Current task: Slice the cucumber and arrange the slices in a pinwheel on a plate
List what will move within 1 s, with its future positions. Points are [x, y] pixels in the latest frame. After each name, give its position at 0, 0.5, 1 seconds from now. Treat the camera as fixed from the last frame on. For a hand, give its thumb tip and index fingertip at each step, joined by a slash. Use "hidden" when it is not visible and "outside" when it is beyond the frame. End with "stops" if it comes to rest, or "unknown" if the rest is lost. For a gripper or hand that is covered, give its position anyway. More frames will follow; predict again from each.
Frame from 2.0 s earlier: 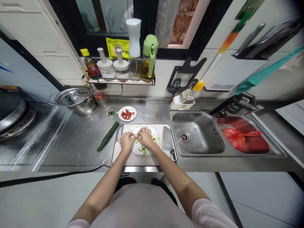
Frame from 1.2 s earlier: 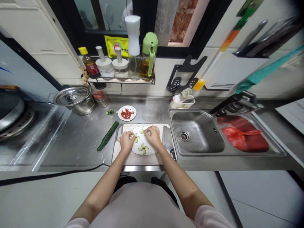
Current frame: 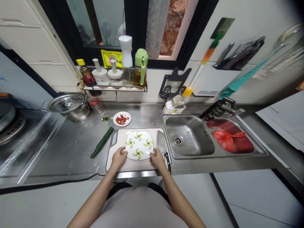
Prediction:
right hand: [151, 153]/[151, 149] [152, 151]/[153, 148] [156, 149]/[157, 146]

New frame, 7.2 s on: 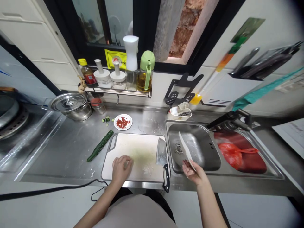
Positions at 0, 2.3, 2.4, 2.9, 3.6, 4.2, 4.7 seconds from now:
long green cucumber: [101, 146] [101, 146] [101, 146] [101, 146] [101, 145] [105, 147] [117, 161]
left hand: [132, 160]/[132, 162] [134, 132]/[135, 128] [135, 132]/[135, 128] [119, 135]/[120, 132] [106, 139]/[107, 134] [111, 145]/[112, 136] [122, 160]/[127, 152]

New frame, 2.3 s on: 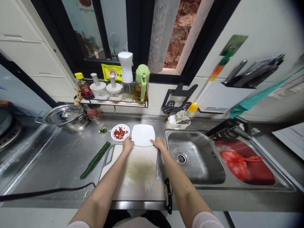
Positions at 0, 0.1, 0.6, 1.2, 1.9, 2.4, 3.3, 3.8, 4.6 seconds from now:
long green cucumber: [96, 160] [96, 160] [96, 160] [95, 159] [99, 162] [113, 177] [112, 181] stops
black-handled kitchen knife: [165, 179] [165, 179] [165, 179] [163, 175] [163, 178] [160, 178] [142, 176] [135, 176] [134, 177]
left hand: [132, 142]/[133, 138] [132, 142]/[133, 138] [116, 147]/[116, 143] [102, 152]/[103, 146] [107, 158]/[108, 149] [118, 176]/[123, 166] [125, 173]/[129, 166] stops
right hand: [150, 140]/[154, 140] [150, 140]/[154, 141] [161, 152]/[163, 152] [163, 174]/[166, 170] [163, 180]/[167, 171] [162, 180]/[162, 175] [147, 180]/[146, 178] [140, 183]/[140, 182] [139, 185]/[137, 183]

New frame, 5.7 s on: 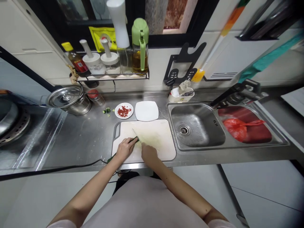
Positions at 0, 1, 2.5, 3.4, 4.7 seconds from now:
black-handled kitchen knife: [141, 142] [141, 142] [140, 141] [145, 141] [155, 141]
round cucumber slice: hidden hidden hidden [142, 139] [127, 129]
left hand: [133, 143]/[138, 138] [134, 143]/[138, 138] [134, 144]/[138, 139] [135, 147]/[138, 140] [125, 127]/[125, 127]
right hand: [146, 149]/[143, 148] [146, 148]/[144, 148] [145, 147]/[143, 145] [150, 146]/[148, 144] [159, 147]/[157, 141]

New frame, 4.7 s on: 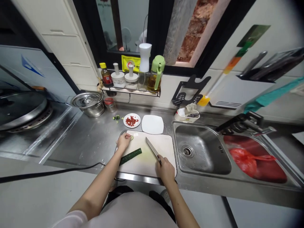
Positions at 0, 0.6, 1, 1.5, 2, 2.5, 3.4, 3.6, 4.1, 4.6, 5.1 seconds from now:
black-handled kitchen knife: [156, 155] [157, 155] [156, 155] [156, 152] [158, 152] [151, 156] [144, 156] stops
left hand: [130, 136]/[129, 136] [128, 133]/[129, 132] [128, 133]/[129, 132] [137, 153]/[139, 151] [136, 153]/[138, 149] stops
right hand: [160, 162]/[158, 155] [159, 159]/[158, 153] [159, 160]/[157, 154] [159, 158]/[157, 154] [162, 158]/[160, 156] [154, 159]/[154, 161] [148, 161]/[147, 162] [147, 161]/[147, 161] stops

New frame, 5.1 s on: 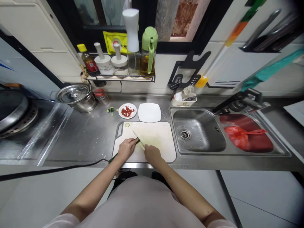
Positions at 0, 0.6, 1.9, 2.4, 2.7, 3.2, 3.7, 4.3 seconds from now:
black-handled kitchen knife: [143, 144] [143, 144] [143, 144] [144, 145] [142, 142] [145, 145] [147, 142] [151, 145]
left hand: [135, 143]/[138, 139] [135, 143]/[138, 140] [135, 143]/[139, 139] [135, 143]/[139, 139] [135, 143]/[139, 139] [135, 143]/[139, 139] [135, 143]/[137, 140] [140, 136]/[141, 133]
right hand: [147, 149]/[146, 149] [148, 149]/[146, 150] [147, 148]/[146, 148] [149, 150]/[148, 150] [146, 146]/[145, 146] [149, 149]/[148, 149] [153, 146]/[151, 145] [152, 150]/[153, 141]

